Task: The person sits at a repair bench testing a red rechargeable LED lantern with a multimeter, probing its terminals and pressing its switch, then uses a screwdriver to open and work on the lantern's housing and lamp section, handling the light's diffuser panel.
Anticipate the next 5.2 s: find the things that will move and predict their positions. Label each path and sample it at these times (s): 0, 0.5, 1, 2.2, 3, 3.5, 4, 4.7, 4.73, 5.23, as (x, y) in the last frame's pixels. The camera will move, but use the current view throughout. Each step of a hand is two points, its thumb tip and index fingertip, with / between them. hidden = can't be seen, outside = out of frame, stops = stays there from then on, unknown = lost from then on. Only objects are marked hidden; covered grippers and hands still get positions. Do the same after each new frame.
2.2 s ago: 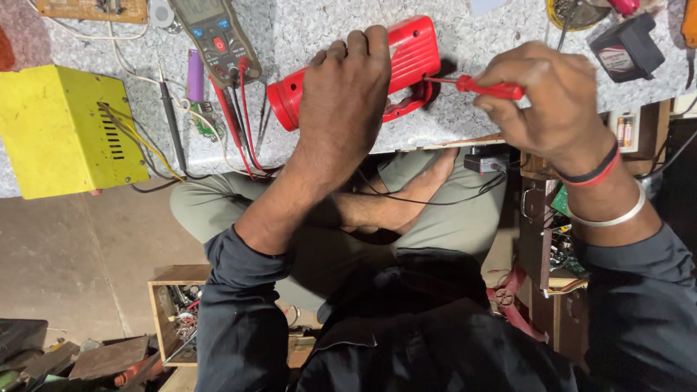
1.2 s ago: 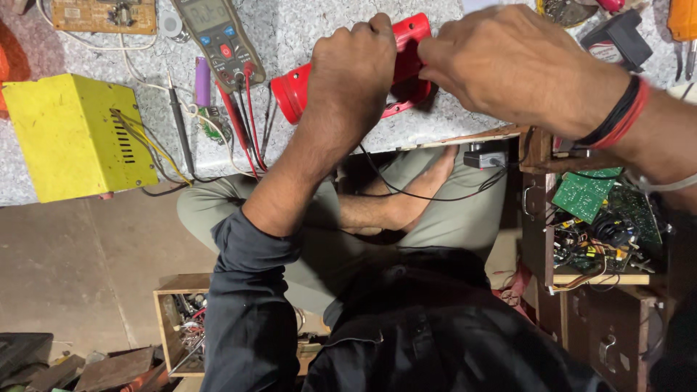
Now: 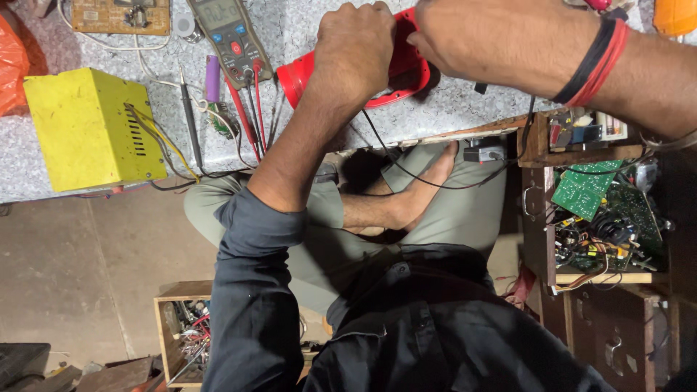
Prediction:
red LED lantern: (365, 59) (363, 60) (364, 59) (364, 65) (364, 72) (369, 82) (363, 86) stops
red-handled screwdriver: hidden hidden hidden (422, 83) (424, 87) (439, 68) (421, 71) (424, 65) stops
left hand: (372, 58)/(371, 26) (372, 63)/(367, 27) (371, 61)/(367, 28) (377, 73)/(367, 34) (372, 55)/(373, 52) (401, 67)/(351, 48) (396, 63)/(343, 45) (397, 67)/(345, 51) stops
right hand: (419, 51)/(457, 33) (411, 55)/(425, 34) unknown

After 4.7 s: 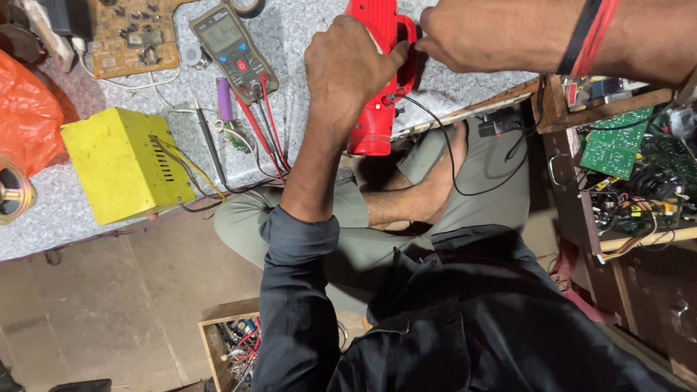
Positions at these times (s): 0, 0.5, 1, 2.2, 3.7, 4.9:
red-handled screwdriver: (435, 38) (437, 32) (436, 41) outside hidden outside
left hand: (405, 48)/(351, 43) (405, 50)/(352, 47) (406, 50)/(353, 47) (407, 58)/(361, 27) (399, 73)/(364, 41) (407, 68)/(366, 41)
right hand: (443, 55)/(493, 25) (426, 58)/(459, 29) (430, 58)/(443, 28) outside outside outside

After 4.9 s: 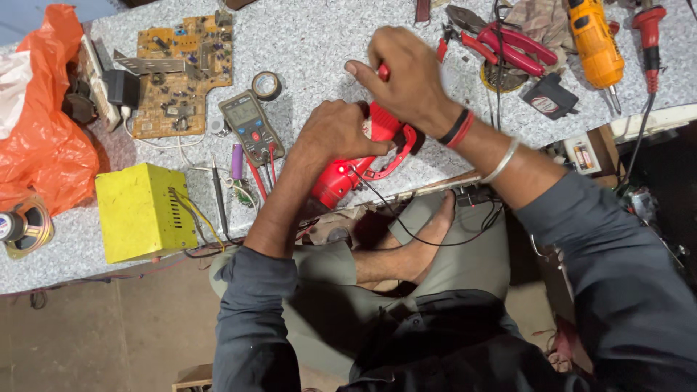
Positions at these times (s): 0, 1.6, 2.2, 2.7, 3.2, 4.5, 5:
red LED lantern: (365, 150) (368, 150) (371, 145) (359, 138) (359, 136) (393, 123) (398, 127)
red-handled screwdriver: (383, 73) hidden hidden (465, 118) (471, 120) (488, 97) (486, 94)
left hand: (388, 149)/(356, 125) (386, 154)/(358, 120) (381, 154)/(362, 121) (377, 144)/(375, 109) (375, 148)/(357, 121) (410, 150)/(396, 87) (404, 155)/(407, 95)

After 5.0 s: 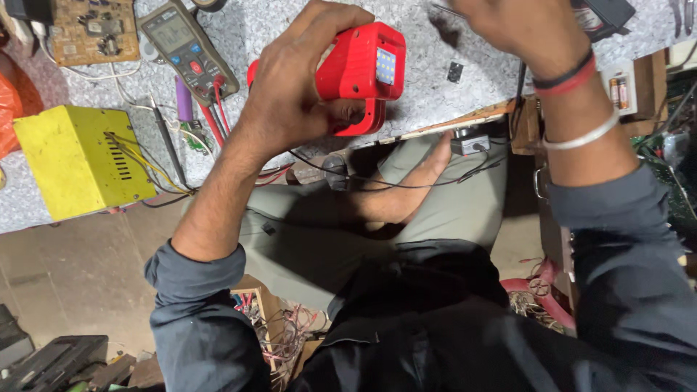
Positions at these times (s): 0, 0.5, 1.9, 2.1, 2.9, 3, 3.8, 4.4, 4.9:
red LED lantern: (348, 74) (335, 72) (323, 64) (328, 58) (309, 63) (307, 64) (308, 60) (309, 59) (303, 61)
white diffuser panel: hidden outside (370, 35) (362, 29) (343, 39) (343, 39) (342, 32) (329, 27) (294, 29)
left hand: (362, 110)/(357, 28) (356, 113)/(344, 26) (354, 96)/(313, 14) (348, 85)/(311, 6) (339, 76)/(307, 3) (349, 64)/(318, 10) (331, 30)/(323, 13) outside/(302, 16) (261, 6)/(280, 12)

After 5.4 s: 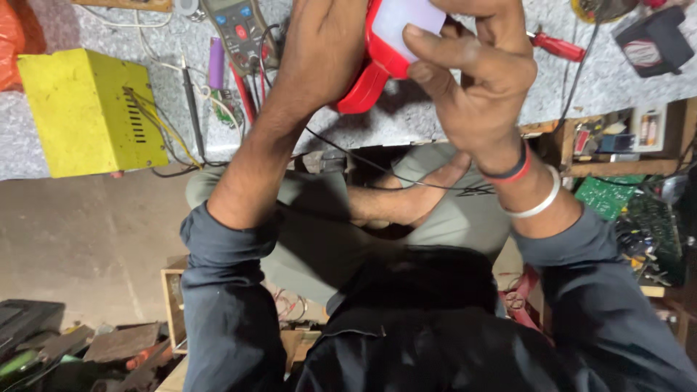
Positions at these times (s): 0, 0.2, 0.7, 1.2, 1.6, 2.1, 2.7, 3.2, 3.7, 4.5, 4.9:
red LED lantern: (379, 52) (374, 49) (373, 47) (372, 44) (363, 32) (377, 28) (389, 35) (402, 47) (400, 45) (392, 40) (396, 34)
red-handled screwdriver: (548, 42) (548, 42) (548, 42) (548, 42) (548, 42) (548, 42) (548, 42) outside (509, 46) (518, 55) (525, 56)
white diffuser panel: (407, 24) (404, 28) (388, 7) (395, 15) outside outside (375, 3) (394, 19) (393, 24) stops
right hand: (399, 67)/(407, 36) (412, 48)/(417, 27) (397, 37)/outside (405, 56)/outside (400, 20)/outside (419, 2)/outside (453, 60)/(459, 43) outside/(544, 8) (494, 60)/(497, 34) (508, 72)/(510, 47) (508, 67)/(509, 43)

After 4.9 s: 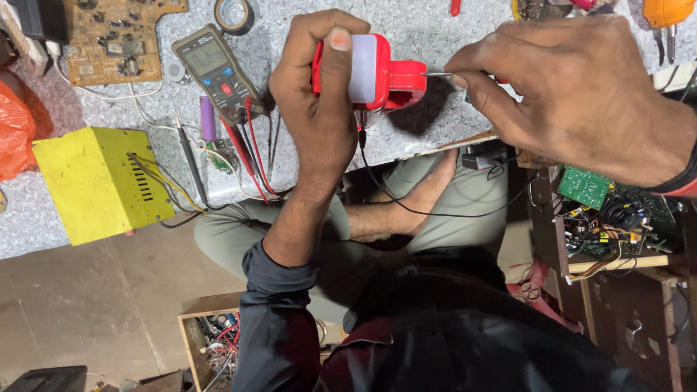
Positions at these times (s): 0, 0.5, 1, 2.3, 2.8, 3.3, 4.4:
red LED lantern: (368, 76) (368, 75) (368, 75) (366, 72) (369, 72) (371, 67) (373, 38)
red-handled screwdriver: (479, 76) (445, 74) (441, 74) (431, 72) (457, 57) (487, 49) (475, 45)
white diffuser panel: (360, 69) (360, 67) (359, 67) (358, 62) (358, 64) (359, 58) (350, 35)
left hand: (339, 34)/(359, 42) (337, 31)/(357, 39) (337, 36)/(357, 42) (334, 34)/(356, 39) (333, 32)/(359, 45) (332, 29)/(356, 34) (358, 13)/(337, 11)
right hand: (467, 87)/(464, 68) (463, 77)/(460, 64) (463, 79)/(470, 66) (478, 95)/(475, 71) (445, 85)/(447, 64) (474, 65)/(474, 50) (472, 46)/(464, 49)

